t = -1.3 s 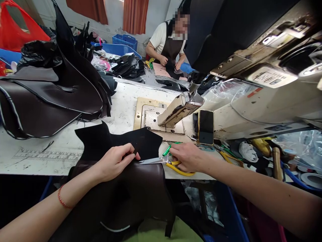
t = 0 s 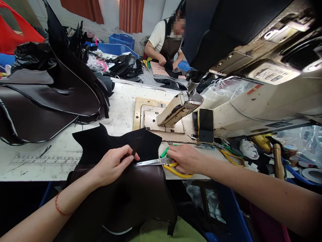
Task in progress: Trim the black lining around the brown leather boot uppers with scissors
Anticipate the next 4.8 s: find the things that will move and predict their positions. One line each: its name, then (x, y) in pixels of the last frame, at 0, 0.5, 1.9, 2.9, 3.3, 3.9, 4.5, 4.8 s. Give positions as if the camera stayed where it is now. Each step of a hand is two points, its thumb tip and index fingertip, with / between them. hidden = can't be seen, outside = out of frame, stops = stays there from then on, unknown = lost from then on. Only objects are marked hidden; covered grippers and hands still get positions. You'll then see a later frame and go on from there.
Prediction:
scissors with yellow and green handles: (165, 161) (163, 162) (153, 162) (151, 159) (150, 158) (149, 154) (165, 157) (165, 155)
brown leather boot upper with black lining: (125, 184) (125, 184) (122, 184) (120, 183) (121, 181) (121, 182) (121, 179) (116, 184)
left hand: (133, 155)/(135, 159) (134, 155)/(134, 160) (133, 154)/(132, 158) (128, 146)/(129, 150) (128, 146)/(128, 151) (126, 144)/(126, 149) (128, 142)/(131, 142) (120, 167)/(130, 155)
right hand: (177, 162)/(173, 160) (174, 165)/(172, 162) (168, 165)/(165, 163) (164, 159)/(160, 156) (164, 157)/(160, 155) (161, 153)/(157, 151) (172, 164)/(176, 165) (162, 163)/(172, 166)

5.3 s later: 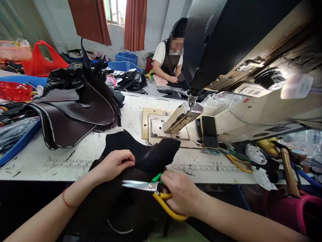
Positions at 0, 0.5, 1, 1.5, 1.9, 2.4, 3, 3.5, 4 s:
scissors with yellow and green handles: (155, 188) (162, 172) (157, 169) (147, 168) (141, 166) (136, 165) (128, 162) (135, 160) (150, 156)
brown leather boot upper with black lining: (132, 185) (131, 185) (128, 185) (129, 182) (126, 181) (128, 180) (129, 175) (122, 180) (132, 183)
left hand: (134, 163)/(133, 167) (137, 160)/(136, 166) (137, 161)/(135, 166) (134, 157)/(133, 161) (132, 151)/(129, 154) (126, 147)/(125, 148) (119, 141)/(117, 144) (112, 164)/(109, 162) (129, 165)/(123, 168)
right hand: (166, 191)/(165, 189) (174, 178)/(171, 172) (166, 174)/(164, 169) (158, 172)/(158, 168) (151, 170)/(151, 166) (148, 168)/(147, 165) (138, 163)/(138, 163) (148, 166)/(146, 161) (161, 155)/(159, 155)

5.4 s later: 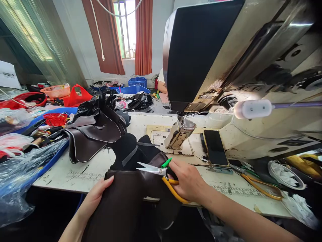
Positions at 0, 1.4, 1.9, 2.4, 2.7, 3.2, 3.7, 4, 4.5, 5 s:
scissors with yellow and green handles: (165, 173) (167, 229) (156, 218) (162, 227) (166, 211) (183, 222) (184, 220) (180, 217) (174, 219) (171, 218)
brown leather boot upper with black lining: (133, 188) hidden (142, 169) (145, 169) (148, 167) (149, 167) stops
right hand: (171, 176)/(171, 175) (171, 234)/outside (156, 223)/outside outside (166, 209)/(166, 240) (185, 219)/outside (186, 216)/outside (183, 213)/outside (177, 216)/outside (177, 211)/outside

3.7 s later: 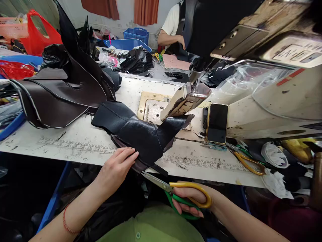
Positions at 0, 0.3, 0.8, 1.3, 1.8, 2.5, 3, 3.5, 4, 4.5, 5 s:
scissors with yellow and green handles: (169, 189) (165, 186) (159, 188) (156, 187) (155, 188) (153, 187) (150, 190) (144, 187) (143, 186) (149, 198) (142, 191)
brown leather boot upper with black lining: (140, 138) (140, 138) (139, 138) (139, 137) (140, 141) (139, 140) (137, 143) (137, 142) (138, 146) (138, 156) (136, 157)
left hand: (132, 160)/(139, 153) (131, 160)/(139, 153) (131, 159)/(139, 153) (131, 159)/(139, 152) (134, 171)/(138, 167) (133, 172)/(138, 170) (131, 177)/(137, 176) (132, 189)/(137, 190) (123, 186)/(128, 189) (122, 180)/(123, 187) (117, 190)/(117, 200)
right hand: (172, 187)/(179, 213) (169, 184)/(175, 209) (163, 186)/(168, 214) (163, 182)/(166, 211) (151, 195)/(164, 215) (151, 199)/(163, 212) (152, 188)/(158, 220) (150, 183)/(149, 216) (147, 182)/(144, 213) (150, 190)/(155, 228) (144, 189)/(153, 219)

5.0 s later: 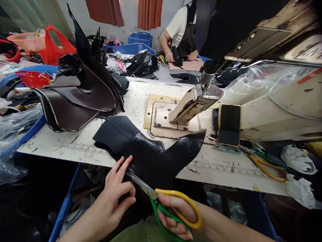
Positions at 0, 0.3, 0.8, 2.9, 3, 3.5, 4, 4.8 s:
scissors with yellow and green handles: (153, 195) (147, 193) (143, 192) (179, 130) (180, 131) (169, 144) (198, 177) (192, 173)
brown leather boot upper with black lining: (146, 160) (146, 159) (145, 161) (126, 153) (129, 153) (126, 153) stops
left hand: (129, 193)/(129, 202) (128, 197)/(126, 205) (118, 177)/(120, 178) (97, 146)/(100, 134) (101, 139)/(105, 128) (149, 169)/(156, 160) (160, 162)/(159, 166) (161, 160)/(157, 164)
right hand: (156, 192)/(166, 225) (148, 191)/(155, 221) (144, 191)/(151, 220) (176, 143)/(187, 135) (177, 142)/(189, 137) (171, 154)/(175, 148) (217, 182)/(214, 181) (209, 178)/(206, 178)

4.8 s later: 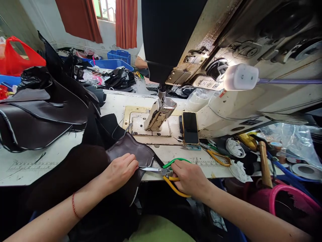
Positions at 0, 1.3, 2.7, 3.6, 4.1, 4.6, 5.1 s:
scissors with yellow and green handles: (166, 172) (159, 164) (148, 160) (139, 159) (139, 158) (139, 156) (138, 155)
brown leather boot upper with black lining: (102, 163) (101, 161) (98, 157) (96, 156) (98, 158) stops
left hand: (137, 165)/(135, 170) (142, 157)/(139, 158) (134, 142)/(135, 145) (129, 137)/(131, 140) (120, 170)/(118, 162) (110, 165)/(110, 167) (109, 163)/(110, 167)
right hand: (179, 173)/(176, 174) (169, 164)/(167, 164) (160, 159)/(154, 156) (148, 155)/(145, 152) (147, 158)/(146, 156) (149, 154)/(147, 152) (148, 150)/(146, 149)

